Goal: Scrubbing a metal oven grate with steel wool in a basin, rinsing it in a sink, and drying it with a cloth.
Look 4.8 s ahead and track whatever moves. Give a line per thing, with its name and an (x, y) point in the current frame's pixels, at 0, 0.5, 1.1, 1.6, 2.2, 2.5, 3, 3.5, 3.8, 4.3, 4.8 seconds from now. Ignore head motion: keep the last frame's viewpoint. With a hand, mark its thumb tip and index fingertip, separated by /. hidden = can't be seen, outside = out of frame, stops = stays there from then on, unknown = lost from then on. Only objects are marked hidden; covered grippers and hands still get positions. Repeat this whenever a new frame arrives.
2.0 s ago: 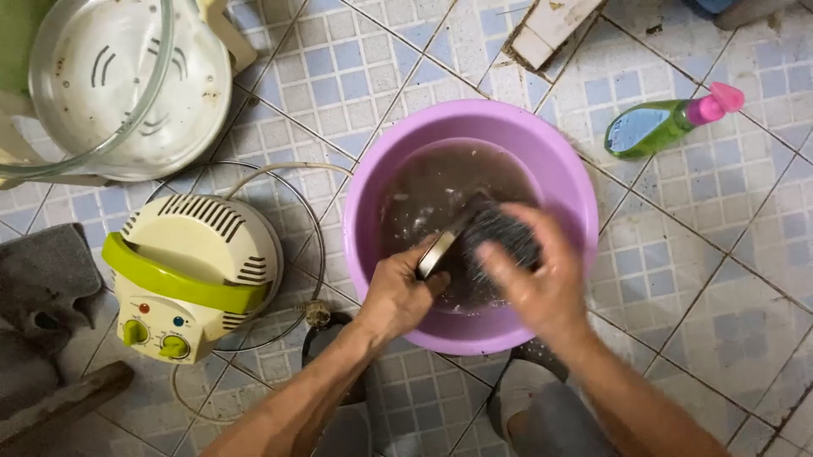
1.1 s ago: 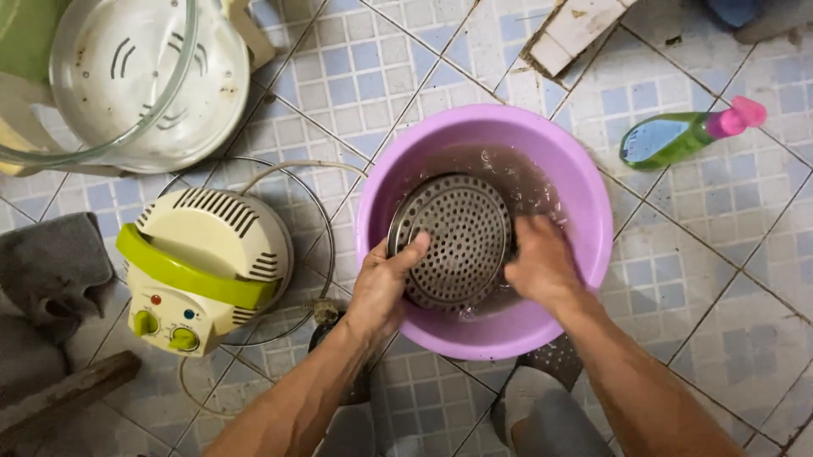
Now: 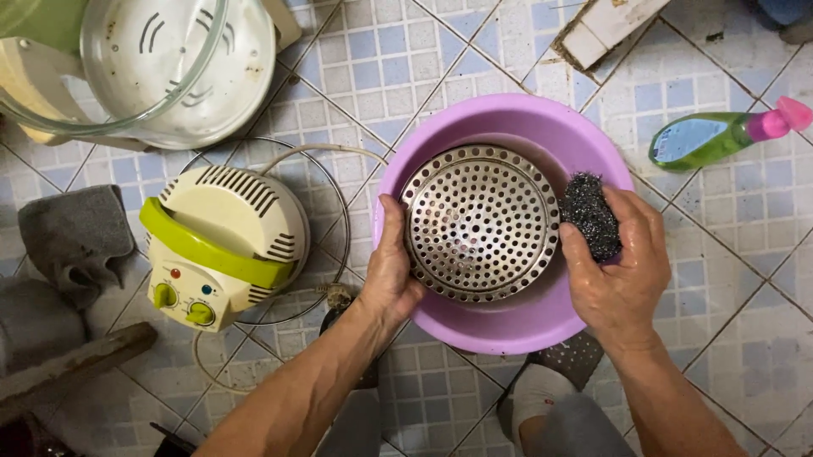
round perforated metal grate: (480, 223) (482, 227) (489, 238) (488, 240) (491, 257) (494, 269) (498, 273) (499, 283) (498, 278) (504, 283) (507, 300)
steel wool scrubber: (589, 217) (609, 226) (584, 249) (581, 255) (571, 244) (573, 239) (573, 245) (581, 251) (570, 243) (558, 238) (520, 255)
left hand: (382, 200)/(430, 207) (384, 202)/(431, 204) (435, 220)/(441, 231) (430, 219)/(435, 214) (464, 253)/(460, 222) (475, 264)/(472, 239) (471, 263)/(467, 243) (477, 276)/(482, 248) (486, 272)/(483, 247) (495, 272)/(490, 251) (492, 282)/(495, 260)
right hand: (567, 226)/(608, 189) (600, 235)/(613, 197) (564, 234)/(573, 214) (561, 236)/(572, 222) (559, 229)/(559, 214) (552, 224)/(556, 205) (555, 232)/(554, 224) (554, 242)/(554, 221) (546, 232)/(548, 220) (535, 228)/(537, 217) (494, 247)/(501, 246)

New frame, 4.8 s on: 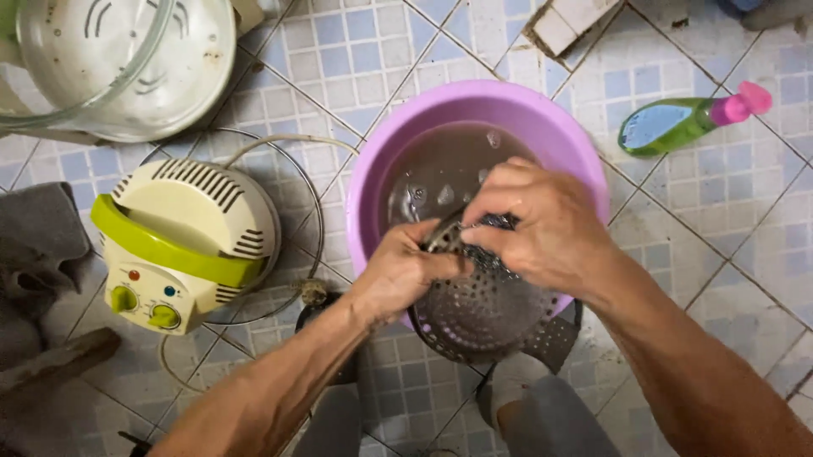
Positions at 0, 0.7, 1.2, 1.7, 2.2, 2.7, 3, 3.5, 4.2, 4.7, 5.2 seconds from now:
round perforated metal grate: (480, 287) (469, 286) (474, 275) (475, 266) (476, 243) (477, 263) (477, 268) (483, 272) (487, 273) (467, 261) (481, 260)
steel wool scrubber: (492, 241) (507, 234) (518, 225) (508, 214) (560, 219) (531, 223) (519, 219) (514, 230) (508, 230) (530, 220) (543, 224)
left hand: (465, 269)/(468, 247) (455, 272)/(463, 255) (467, 264)/(471, 245) (467, 255)/(464, 229) (438, 261)/(445, 223) (453, 267)/(452, 248) (458, 277)/(467, 241) (462, 280)/(465, 248) (469, 284)/(466, 253) (466, 272)/(461, 237) (459, 282)/(466, 237)
right hand: (466, 234)/(473, 232) (481, 240)/(495, 226) (487, 228)/(498, 211) (470, 211)/(487, 193) (528, 199)/(533, 185) (506, 206)/(503, 196) (491, 207)/(497, 198) (483, 235)/(493, 218) (479, 224)/(489, 212) (502, 216)/(514, 200) (516, 206)/(517, 187)

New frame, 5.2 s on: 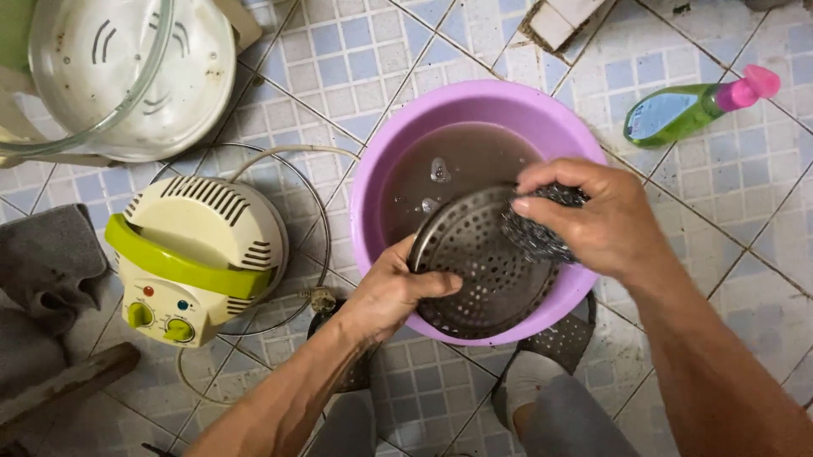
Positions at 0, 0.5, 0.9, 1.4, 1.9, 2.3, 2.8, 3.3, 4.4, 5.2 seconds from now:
round perforated metal grate: (484, 263) (487, 257) (482, 254) (482, 245) (485, 245) (489, 248) (489, 248) (488, 242) (434, 215) (447, 234)
steel wool scrubber: (545, 223) (481, 250) (481, 262) (489, 265) (495, 276) (510, 259) (489, 261) (488, 270) (520, 212) (449, 240)
left hand: (461, 286)/(469, 240) (467, 303)/(476, 243) (475, 321)/(485, 243) (477, 317)/(488, 248) (467, 314)/(479, 261) (471, 314)/(490, 260) (482, 313)/(492, 249) (470, 309)/(485, 252) (367, 199)/(412, 195) (414, 223)/(423, 207)
right hand: (517, 207)/(517, 188) (465, 230)/(462, 216) (464, 243)/(465, 234) (468, 245)/(463, 238) (464, 264)/(464, 257) (486, 237)/(489, 225) (469, 242)/(462, 224) (463, 259)/(462, 248) (509, 232)/(509, 193) (438, 243)/(433, 223)

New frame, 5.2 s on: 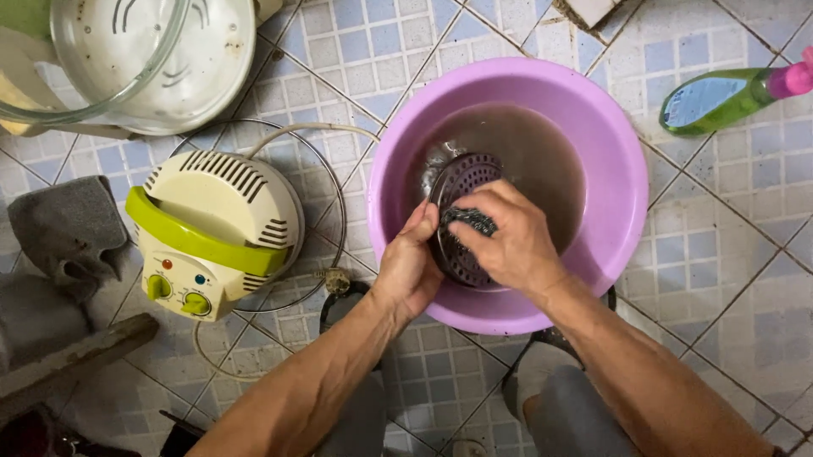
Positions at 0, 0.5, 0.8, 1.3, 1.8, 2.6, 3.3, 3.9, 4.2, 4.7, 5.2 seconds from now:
round perforated metal grate: (467, 218) (476, 215) (476, 215) (479, 224) (466, 231) (456, 226) (457, 225) (460, 217) (449, 217) (452, 213) (456, 214)
steel wool scrubber: (470, 225) (471, 251) (475, 250) (480, 211) (510, 232) (466, 223) (465, 228) (522, 208) (514, 219) (458, 249) (466, 205)
left hand: (435, 206)/(444, 190) (436, 214)/(442, 198) (441, 216)/(444, 199) (454, 219)/(461, 197) (467, 280)/(465, 222) (449, 292)/(420, 207) (434, 278)/(432, 206) (465, 267)/(459, 245) (461, 278)/(451, 226) (424, 273)/(421, 226) (424, 267)/(417, 221)
right hand: (458, 227)/(454, 206) (461, 242)/(465, 233) (460, 234)/(471, 228) (462, 196)/(474, 185) (521, 257)/(518, 212) (443, 227)/(442, 217) (441, 223)/(448, 218) (513, 215)/(537, 174) (489, 219)/(501, 183) (427, 240)/(431, 241) (445, 197)/(451, 192)

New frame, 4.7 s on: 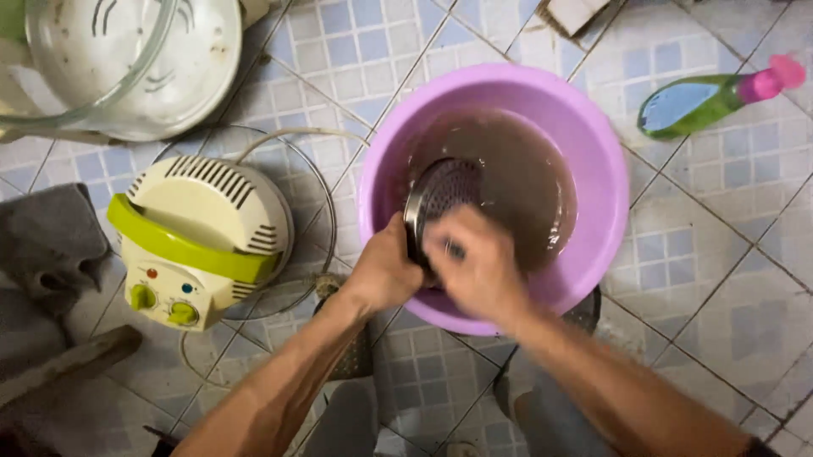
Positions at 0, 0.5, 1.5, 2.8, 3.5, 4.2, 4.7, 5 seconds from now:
round perforated metal grate: (443, 216) (447, 216) (466, 232) (457, 217) (463, 202) (476, 214) (471, 220) (472, 224)
steel wool scrubber: (451, 251) (457, 208) (480, 175) (448, 243) (559, 216) (564, 226) (554, 225) (540, 217)
left hand: (417, 276)/(413, 229) (417, 270)/(409, 224) (459, 287)/(431, 234) (429, 267)/(423, 230) (423, 247)/(414, 228) (432, 244)/(429, 222) (426, 254)/(431, 197) (430, 262)/(435, 200)
right hand: (421, 243)/(425, 244) (437, 200)/(443, 195) (467, 172)/(477, 160) (434, 240)/(438, 223) (548, 223)/(557, 187) (555, 233)/(564, 194) (542, 233)/(544, 193) (517, 236)/(534, 184)

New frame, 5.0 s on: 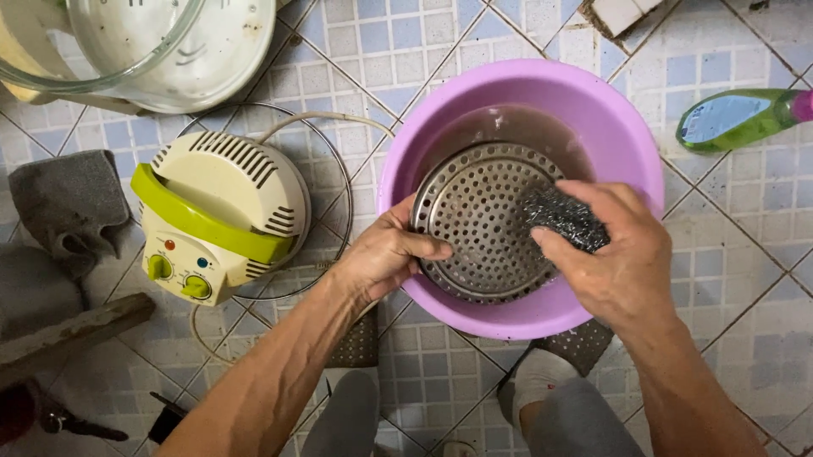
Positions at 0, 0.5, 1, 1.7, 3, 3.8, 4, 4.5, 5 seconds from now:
round perforated metal grate: (490, 222) (502, 239) (501, 232) (505, 235) (511, 234) (505, 237) (506, 235) (477, 203) (474, 197)
steel wool scrubber: (563, 221) (553, 214) (569, 204) (528, 212) (530, 240) (523, 238) (534, 220) (569, 208) (574, 200)
left hand: (444, 257)/(454, 195) (457, 268)/(445, 214) (455, 262)/(427, 215) (494, 280)/(487, 234) (493, 281)/(502, 231) (484, 285)/(497, 234) (486, 284)/(501, 231) (451, 244)/(442, 204) (440, 228)/(429, 196)
right hand: (537, 239)/(559, 186) (531, 214)/(544, 175) (549, 206)/(560, 170) (513, 206)/(506, 192) (511, 211)/(509, 198) (507, 218)/(497, 209) (501, 215)/(499, 207) (551, 188)/(566, 177) (559, 219)/(565, 181)

